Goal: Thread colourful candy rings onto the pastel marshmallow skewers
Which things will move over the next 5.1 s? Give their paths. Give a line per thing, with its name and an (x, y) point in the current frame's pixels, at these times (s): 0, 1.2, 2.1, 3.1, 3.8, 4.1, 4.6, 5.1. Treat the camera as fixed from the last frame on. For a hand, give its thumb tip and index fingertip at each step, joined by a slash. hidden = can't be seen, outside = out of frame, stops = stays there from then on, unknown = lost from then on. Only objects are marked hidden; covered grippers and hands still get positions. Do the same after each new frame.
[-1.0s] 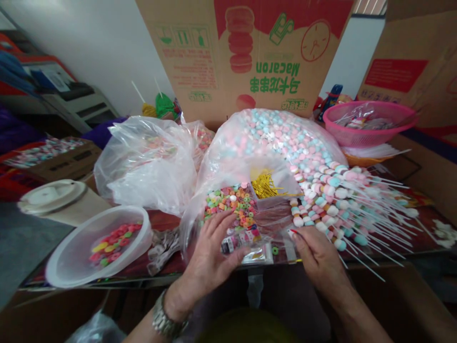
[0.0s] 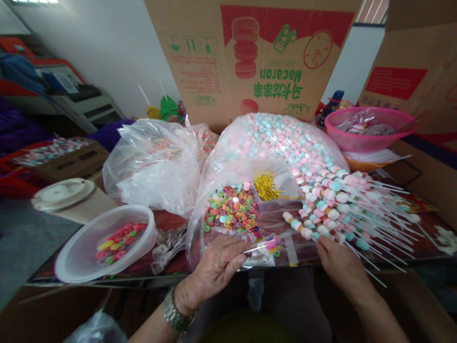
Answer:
pastel marshmallow skewer: (300, 227) (286, 249) (253, 240) (252, 233) (248, 241) (251, 241) (251, 234) (253, 215)
clear printed candy wrapper: (258, 247) (256, 240) (244, 223) (243, 218) (237, 229) (243, 231) (250, 232) (253, 215)
left hand: (242, 257)/(255, 247) (261, 232)/(250, 199) (239, 196)/(247, 198) (231, 202)/(245, 206) (225, 205)/(239, 211) (234, 203)/(248, 211) (255, 216)/(260, 227) (282, 271)/(282, 267)
right hand: (318, 244)/(315, 250) (314, 274)/(306, 281) (269, 269)/(264, 282) (279, 272)/(269, 264) (283, 276)/(272, 268) (279, 274)/(269, 268) (274, 265)/(266, 271) (280, 244)/(272, 249)

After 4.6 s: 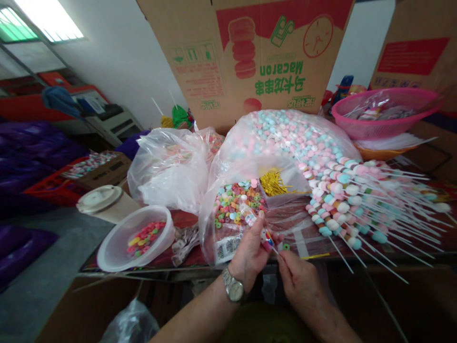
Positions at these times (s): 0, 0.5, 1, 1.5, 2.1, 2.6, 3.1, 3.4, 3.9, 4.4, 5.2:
pastel marshmallow skewer: (258, 229) (259, 210) (261, 231) (262, 255) (254, 243) (248, 233) (249, 232) (254, 248) (253, 247) (256, 219) (236, 257)
clear printed candy wrapper: (257, 227) (259, 210) (272, 247) (264, 252) (256, 240) (249, 230) (250, 230) (254, 248) (253, 247) (256, 219) (234, 257)
left hand: (261, 211)/(267, 222) (287, 261)/(288, 258) (274, 248)/(277, 257) (278, 262)/(280, 265) (263, 281)/(265, 282) (253, 229)/(256, 238) (257, 224)/(258, 230) (262, 225)/(263, 234) (261, 224)/(260, 237) (242, 218)/(237, 206) (225, 244)/(239, 287)
right hand: (282, 257)/(275, 264) (286, 237)/(280, 242) (287, 237)/(285, 242) (270, 241)/(273, 255) (268, 277)/(274, 299) (271, 180)/(272, 178) (268, 211)/(266, 219) (265, 221)/(253, 209) (264, 226)/(261, 216) (261, 230)/(260, 240) (241, 267)/(240, 276)

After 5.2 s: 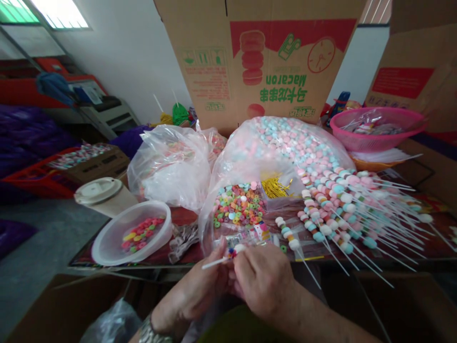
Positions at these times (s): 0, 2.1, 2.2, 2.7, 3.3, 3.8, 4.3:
clear printed candy wrapper: hidden hidden hidden (288, 244) (278, 259) (275, 250) (274, 255)
left hand: (229, 240)/(241, 282) (255, 230)/(255, 232) (254, 232)/(256, 234) (263, 242)/(260, 210) (283, 269)/(279, 264) (260, 255)/(255, 270) (266, 254)/(260, 263)
right hand: (244, 262)/(242, 272) (302, 246)/(299, 236) (274, 238)/(271, 230) (313, 237)/(316, 249) (289, 258)/(296, 274) (290, 248)/(293, 258) (295, 242)/(296, 266)

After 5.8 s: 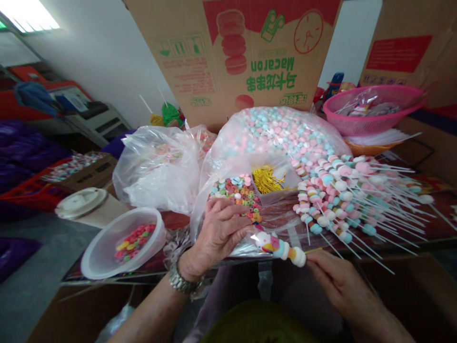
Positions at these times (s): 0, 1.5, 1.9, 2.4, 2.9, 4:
pastel marshmallow skewer: (281, 249) (249, 221) (250, 240) (250, 266) (238, 296) (248, 267)
clear printed candy wrapper: (253, 240) (249, 221) (267, 243) (251, 264) (239, 296) (249, 264)
left hand: (252, 232)/(251, 220) (264, 231)/(276, 251) (258, 247)/(262, 239) (269, 243)/(271, 252) (273, 276)/(270, 284) (260, 242)/(259, 251)
right hand: (308, 267)/(302, 276) (278, 244)/(273, 252) (280, 241)/(283, 254) (264, 235)/(265, 234) (276, 276)/(269, 274) (296, 223)/(293, 228)

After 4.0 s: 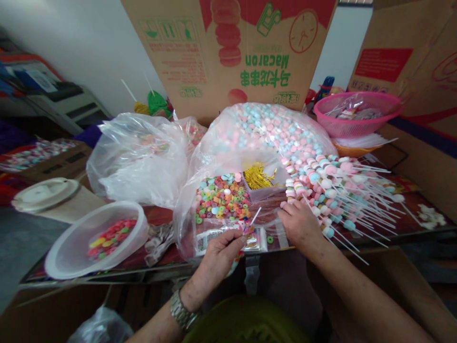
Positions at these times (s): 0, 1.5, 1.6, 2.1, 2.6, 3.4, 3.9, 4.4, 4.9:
pastel marshmallow skewer: (234, 262) (234, 259) (232, 267) (229, 287) (210, 236) (282, 247) hidden hidden hidden
clear printed candy wrapper: (236, 259) (234, 259) (232, 267) (229, 287) (210, 239) (282, 249) hidden hidden hidden
clear printed candy wrapper: hidden hidden hidden hidden hidden hidden hidden (262, 230) (269, 240)
gold twist tie: hidden (243, 230) (245, 232) (244, 260) hidden hidden hidden hidden hidden
left hand: (248, 237)/(246, 246) (245, 234)/(248, 242) (246, 239)/(246, 253) (242, 259)/(254, 253) (163, 219)/(213, 220) (272, 273)/(269, 280) (239, 231)/(241, 232) (236, 240)/(235, 212) (269, 242)/(263, 250)
right hand: (283, 219)/(280, 223) (249, 235)/(236, 224) (250, 236)/(240, 212) (243, 264)/(241, 275) (225, 260)/(224, 269) (277, 261)/(277, 252) unknown

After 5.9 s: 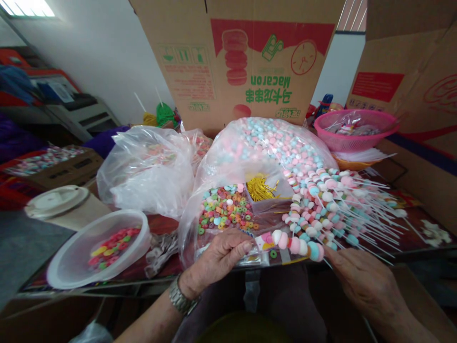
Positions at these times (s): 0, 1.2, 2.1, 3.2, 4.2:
pastel marshmallow skewer: (297, 246) (303, 257) (306, 252) (291, 263) (255, 257)
clear printed candy wrapper: (256, 246) (263, 247) (267, 252) (262, 251) (228, 241)
left hand: (250, 245)/(252, 255) (259, 242)/(252, 257) (261, 242)/(251, 263) (263, 241)/(253, 255) (223, 220)/(218, 211)
right hand: (339, 260)/(323, 250) (342, 274)/(325, 260) (342, 269)/(330, 254) (324, 278)/(309, 274) (271, 285)/(265, 275)

